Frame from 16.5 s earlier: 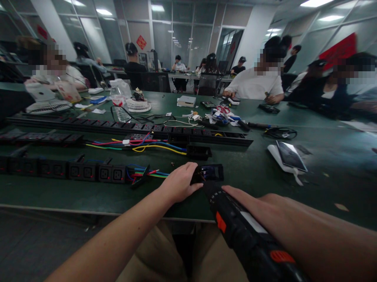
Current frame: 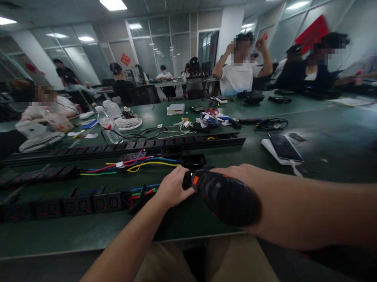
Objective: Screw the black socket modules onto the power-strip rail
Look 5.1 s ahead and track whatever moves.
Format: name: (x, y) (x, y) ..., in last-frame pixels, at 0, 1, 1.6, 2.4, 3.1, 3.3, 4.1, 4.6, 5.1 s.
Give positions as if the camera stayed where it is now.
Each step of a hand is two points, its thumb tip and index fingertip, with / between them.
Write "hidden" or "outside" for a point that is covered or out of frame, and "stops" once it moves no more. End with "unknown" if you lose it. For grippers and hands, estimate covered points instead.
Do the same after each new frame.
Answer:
black and orange cordless drill: (221, 194) (215, 225) (218, 224) (219, 232) (217, 228) (217, 228) (215, 227) stops
right hand: (232, 219)/(218, 211) (240, 250)/(212, 203) (236, 245)/(208, 203) (249, 247)/(210, 204) (244, 244)/(211, 209) (242, 242)/(212, 211) (238, 249)/(208, 201) stops

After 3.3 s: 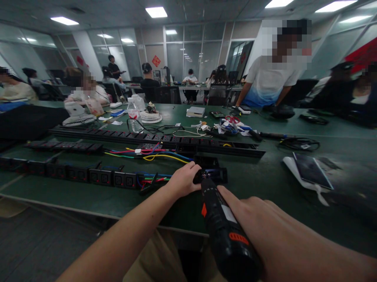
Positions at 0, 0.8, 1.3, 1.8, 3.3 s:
right hand: (248, 245)/(220, 209) (241, 251)/(217, 200) (242, 250)/(217, 198) (240, 248)/(217, 199) (245, 251)/(219, 202)

